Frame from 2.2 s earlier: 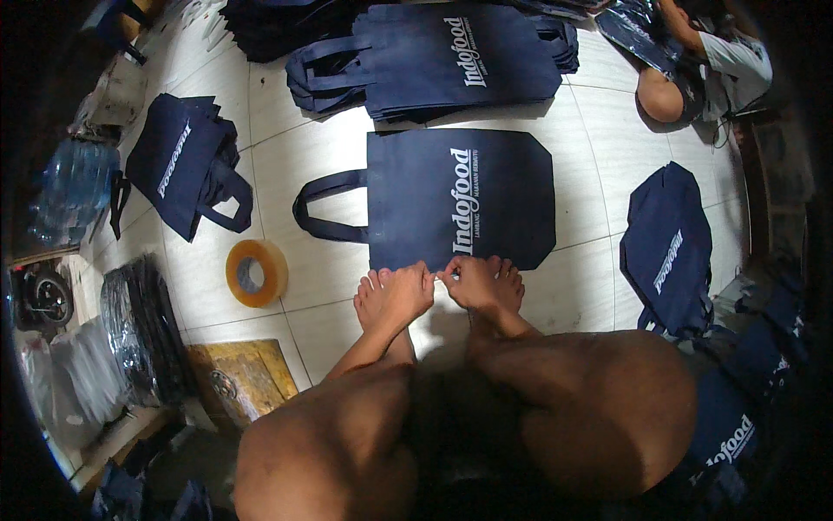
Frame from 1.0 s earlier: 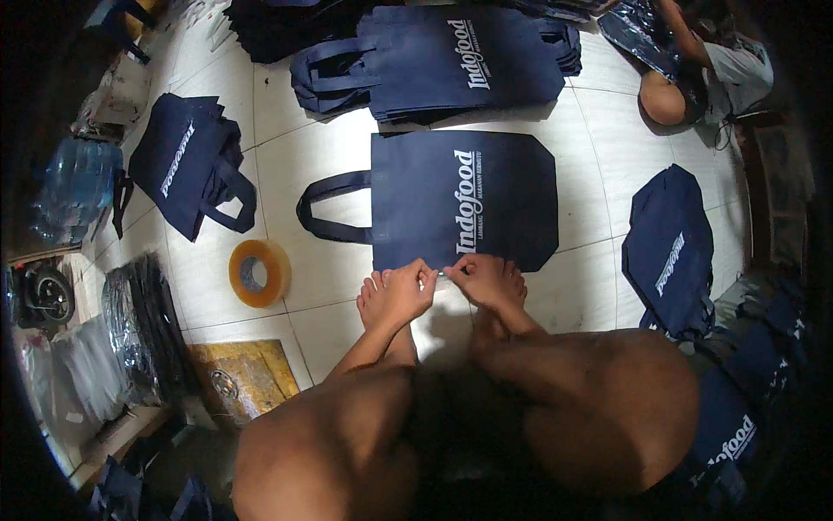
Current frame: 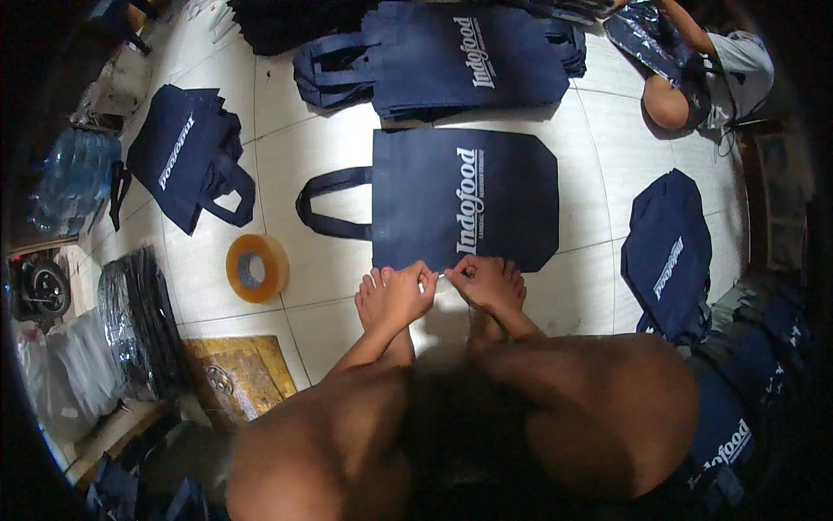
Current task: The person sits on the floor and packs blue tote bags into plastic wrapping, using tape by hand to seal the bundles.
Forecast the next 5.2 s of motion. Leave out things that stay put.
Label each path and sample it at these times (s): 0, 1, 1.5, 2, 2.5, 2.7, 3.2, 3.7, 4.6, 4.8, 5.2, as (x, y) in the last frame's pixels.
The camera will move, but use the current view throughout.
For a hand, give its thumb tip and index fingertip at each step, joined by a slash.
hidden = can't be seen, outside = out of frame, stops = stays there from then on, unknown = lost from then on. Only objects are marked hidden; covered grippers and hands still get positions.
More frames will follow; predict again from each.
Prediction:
small piece of clear tape: (441, 274) (434, 272) (490, 243) (462, 274) (446, 279) (444, 275) (440, 275) (442, 275) (437, 270) stops
left hand: (430, 277)/(418, 280) (427, 278)/(414, 279) (425, 268)/(418, 250) (430, 270)/(421, 238) (447, 285)/(438, 279) (446, 290)/(439, 281) (432, 275)/(428, 275) (432, 271)/(427, 273) (432, 271)/(424, 271) (432, 273)/(423, 272) (432, 270)/(419, 261)
right hand: (445, 271)/(457, 273) (441, 271)/(450, 272) (499, 239)/(502, 241) (476, 269)/(480, 265) (453, 278)/(454, 265) (446, 280)/(446, 268) (446, 273)/(449, 267) (446, 271)/(453, 265) (448, 273)/(454, 266) (445, 275)/(452, 270) (439, 272)/(451, 271)

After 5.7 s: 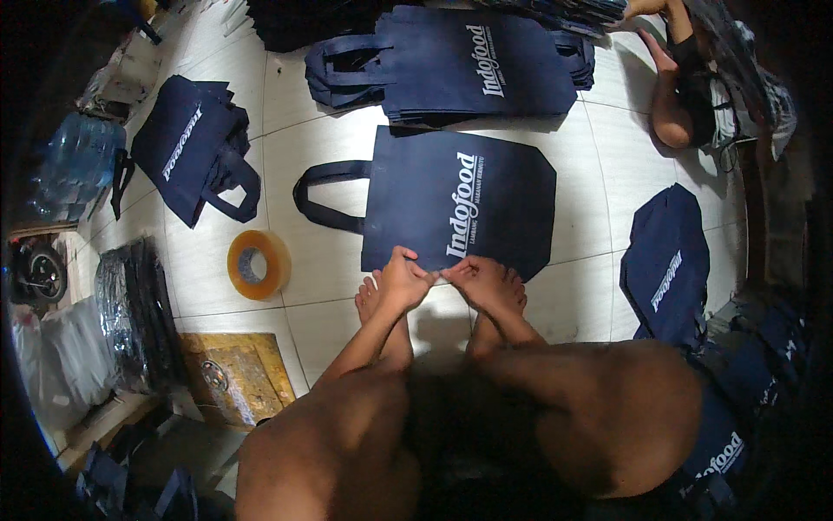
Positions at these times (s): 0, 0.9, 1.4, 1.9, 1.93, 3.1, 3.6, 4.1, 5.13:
small piece of clear tape: (437, 275) (442, 274) (440, 272) (442, 276) (441, 277) (440, 275) (448, 306) (455, 279) (455, 276)
left hand: (433, 274)/(413, 257) (440, 270)/(415, 257) (438, 272)/(412, 257) (436, 279)/(411, 263) (437, 279)/(411, 263) (435, 273)/(413, 263) (440, 304)/(416, 288) (447, 278)/(428, 266) (449, 276)/(430, 266)
right hand: (445, 273)/(455, 276) (446, 272)/(458, 273) (447, 273)/(457, 276) (447, 279)/(457, 280) (447, 279)/(456, 280) (447, 272)/(457, 275) (460, 304)/(471, 300) (467, 280)/(471, 278) (471, 277)/(474, 277)

